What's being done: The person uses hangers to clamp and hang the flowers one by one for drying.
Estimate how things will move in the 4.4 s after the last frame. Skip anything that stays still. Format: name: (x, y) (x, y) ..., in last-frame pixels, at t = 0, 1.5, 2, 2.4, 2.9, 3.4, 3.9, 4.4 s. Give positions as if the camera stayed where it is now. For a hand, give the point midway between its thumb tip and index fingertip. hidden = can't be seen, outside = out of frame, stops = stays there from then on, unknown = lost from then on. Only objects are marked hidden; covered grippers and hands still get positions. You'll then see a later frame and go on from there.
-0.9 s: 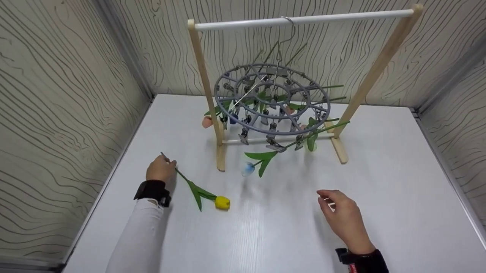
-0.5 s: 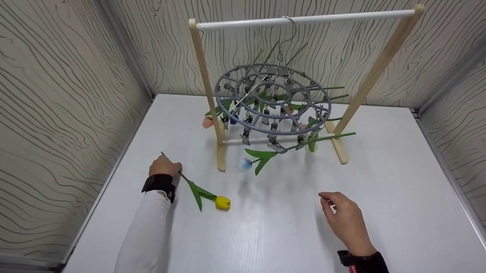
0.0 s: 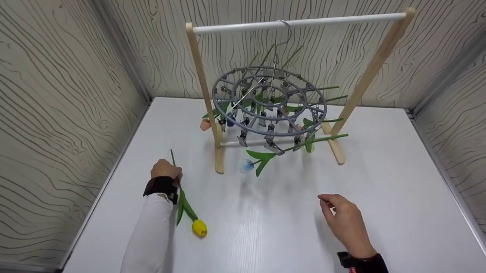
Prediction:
yellow artificial tulip: (183, 199) (262, 193) (269, 198) (270, 195) (277, 193) (278, 192) (277, 189) (281, 176)
left hand: (184, 181) (252, 182) (268, 188) (274, 183) (239, 142) (251, 143) (261, 152) (271, 156)
right hand: (326, 207) (297, 207) (276, 208) (274, 205) (281, 203) (283, 203) (281, 200) (283, 187)

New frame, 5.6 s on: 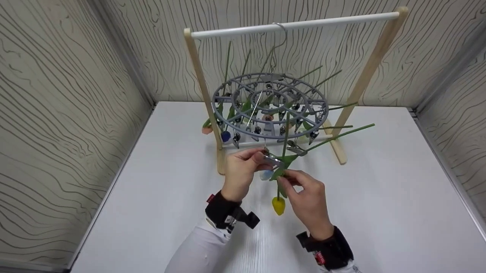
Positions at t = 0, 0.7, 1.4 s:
yellow artificial tulip: (281, 171) (279, 168) (274, 154)

